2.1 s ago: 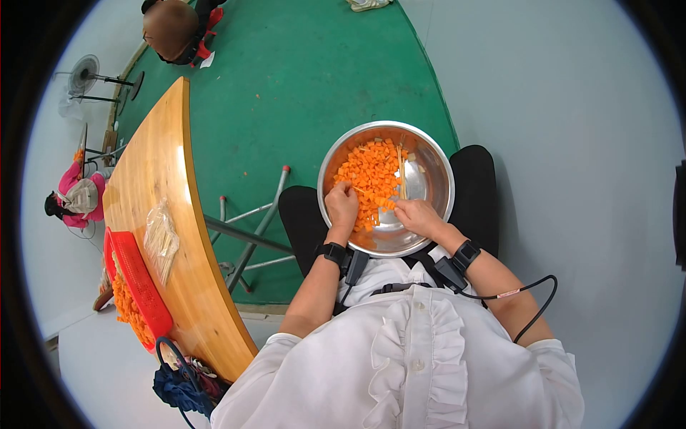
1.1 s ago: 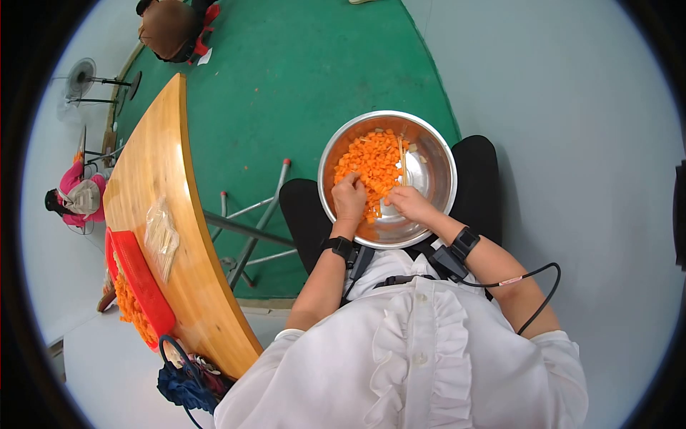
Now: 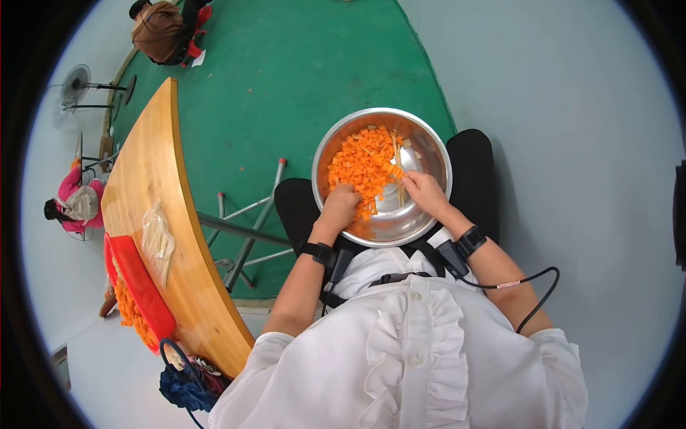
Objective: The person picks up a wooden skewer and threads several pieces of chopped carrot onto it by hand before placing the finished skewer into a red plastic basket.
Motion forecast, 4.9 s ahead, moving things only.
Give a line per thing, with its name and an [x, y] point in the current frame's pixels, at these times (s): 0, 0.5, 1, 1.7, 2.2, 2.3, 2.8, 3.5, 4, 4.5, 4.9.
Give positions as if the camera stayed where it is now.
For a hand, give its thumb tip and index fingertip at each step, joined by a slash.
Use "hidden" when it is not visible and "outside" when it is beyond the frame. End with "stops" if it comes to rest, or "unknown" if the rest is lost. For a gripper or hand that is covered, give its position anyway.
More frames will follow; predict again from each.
wooden skewer with carrot pieces: [384, 163] [374, 179] [375, 179] [374, 179] [375, 179] [375, 179] [374, 179] [375, 177] [373, 182] stops
left hand: [353, 203]/[358, 199] [346, 170]/[347, 166] [347, 170]/[351, 168] [346, 170]/[350, 168] [347, 170]/[350, 168] [347, 170]/[350, 168] [347, 170]/[347, 166] [341, 159]/[349, 159] [342, 168]/[350, 166] [344, 172]/[351, 170] [345, 175]/[354, 173]
right hand: [404, 179]/[403, 183] [399, 190]/[401, 195] [401, 190]/[402, 195] [400, 190]/[402, 195] [399, 191]/[403, 195] [399, 191]/[404, 196] [399, 193]/[404, 197] [400, 189]/[399, 194] [398, 191]/[400, 194] [400, 192]/[404, 193] [401, 190]/[400, 198]

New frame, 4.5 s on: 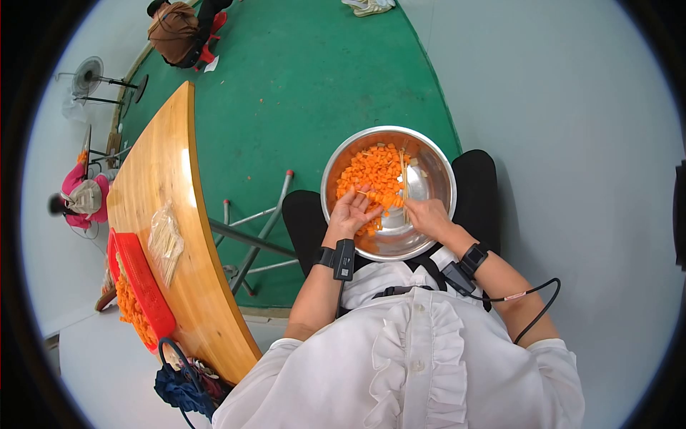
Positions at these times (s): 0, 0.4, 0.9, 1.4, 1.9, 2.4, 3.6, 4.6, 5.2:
wooden skewer with carrot pieces: [381, 198] [383, 200] [381, 201] [382, 198] [404, 171] [400, 180] [381, 198] [383, 201] [381, 205]
left hand: [352, 187]/[359, 185] [354, 190]/[362, 188] [353, 189]/[360, 187] [361, 185]/[368, 184] [356, 184]/[355, 179] [360, 204]/[364, 200] [348, 182]/[354, 181] [353, 184]/[358, 182] [355, 186]/[358, 185]
right hand: [406, 208]/[410, 209] [407, 207]/[406, 215] [405, 212]/[404, 215] [403, 209]/[401, 217] [417, 188]/[413, 195] [414, 195]/[412, 200] [406, 209]/[407, 213] [407, 213]/[411, 215] [403, 214]/[401, 225]

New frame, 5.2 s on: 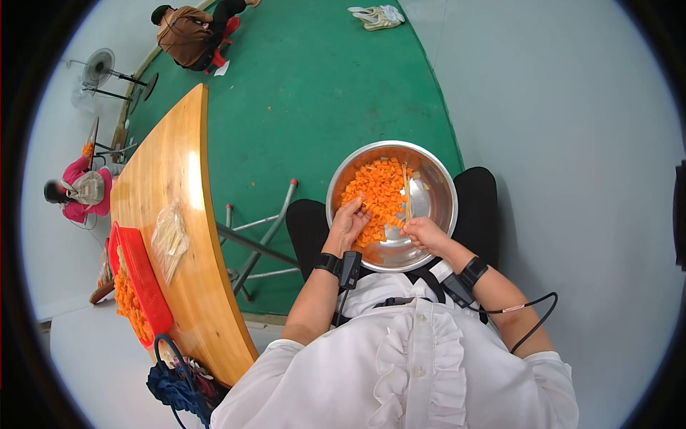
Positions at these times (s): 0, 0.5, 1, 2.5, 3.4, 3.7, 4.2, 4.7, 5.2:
wooden skewer with carrot pieces: [384, 217] [381, 216] [396, 200] [383, 210] [383, 213] [383, 213] [383, 213] [404, 194] [401, 198]
left hand: [359, 197]/[363, 196] [359, 199]/[363, 197] [353, 186]/[351, 186] [353, 189]/[359, 188] [360, 198]/[359, 193] [360, 200]/[360, 193] [362, 202]/[364, 194] [362, 194]/[361, 184] [366, 181]/[364, 177]
right hand: [405, 226]/[403, 237] [402, 227]/[400, 233] [411, 216]/[407, 222] [406, 223]/[405, 229] [403, 228]/[406, 233] [403, 227]/[403, 233] [404, 227]/[404, 232] [416, 213]/[411, 218] [413, 214]/[409, 220]

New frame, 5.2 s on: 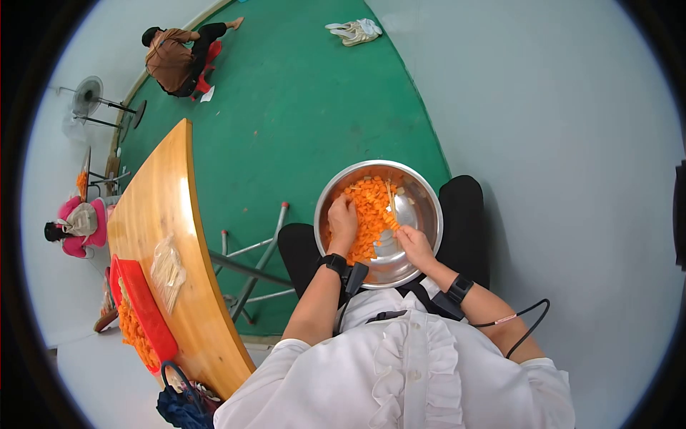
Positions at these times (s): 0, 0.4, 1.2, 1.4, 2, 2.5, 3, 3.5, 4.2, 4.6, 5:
wooden skewer with carrot pieces: [386, 216] [369, 225] [369, 227] [369, 228] [372, 231] [374, 222] [376, 225] [389, 210] [195, 170] [125, 278] [137, 339]
left hand: [351, 202]/[349, 198] [344, 213]/[342, 208] [344, 216]/[343, 210] [344, 217]/[343, 211] [344, 222]/[346, 214] [346, 225]/[344, 216] [349, 223]/[347, 219] [347, 226]/[346, 217] [349, 232]/[352, 229] stops
right hand: [398, 231]/[396, 237] [391, 241]/[391, 246] [391, 243]/[391, 248] [391, 244]/[392, 248] [392, 244]/[393, 247] [394, 236]/[392, 241] [391, 238]/[386, 243] [400, 222]/[395, 230] [220, 193]/[225, 192] [133, 300]/[138, 294] [136, 347]/[137, 339]

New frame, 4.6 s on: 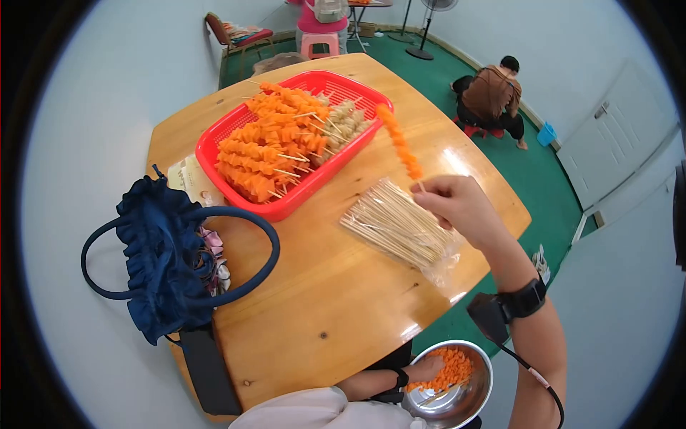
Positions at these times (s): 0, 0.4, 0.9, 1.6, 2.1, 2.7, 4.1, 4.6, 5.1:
wooden skewer with carrot pieces: [401, 146] [268, 129] [287, 119] [287, 119] hidden hidden hidden hidden hidden
right hand: [419, 199]/[419, 204] [286, 153]/[296, 153] [423, 213]/[420, 217] [463, 377]/[460, 379] [442, 398]/[439, 398] [436, 399]/[436, 399] [453, 401]/[448, 404] stops

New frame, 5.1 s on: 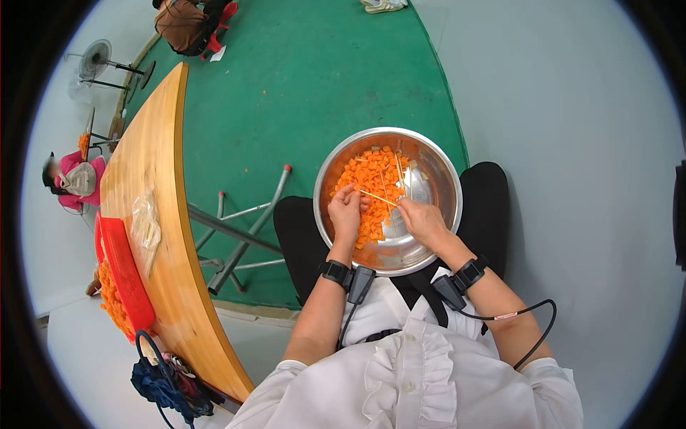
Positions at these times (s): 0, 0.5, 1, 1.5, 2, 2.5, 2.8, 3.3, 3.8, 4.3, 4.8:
bare wooden skewer: [379, 198] [380, 198] [380, 199] [383, 204] [378, 204] [370, 198] [387, 191] [402, 167] [393, 175] [379, 200] [376, 202]
left hand: [356, 190]/[354, 184] [358, 191]/[356, 185] [360, 195]/[361, 188] [362, 198]/[365, 190] [361, 198]/[362, 190] [370, 201]/[371, 191] [358, 197]/[355, 185] [354, 193]/[355, 195] [368, 205]/[366, 197] [346, 195]/[344, 189] [348, 194]/[344, 188]
right hand: [401, 207]/[405, 209] [401, 208]/[407, 210] [403, 210]/[407, 213] [400, 210]/[400, 214] [394, 213]/[394, 219] [382, 206]/[388, 209] [402, 202]/[398, 197] [423, 189]/[420, 187] [417, 194]/[417, 195] [405, 209]/[408, 211] [404, 213]/[408, 215]

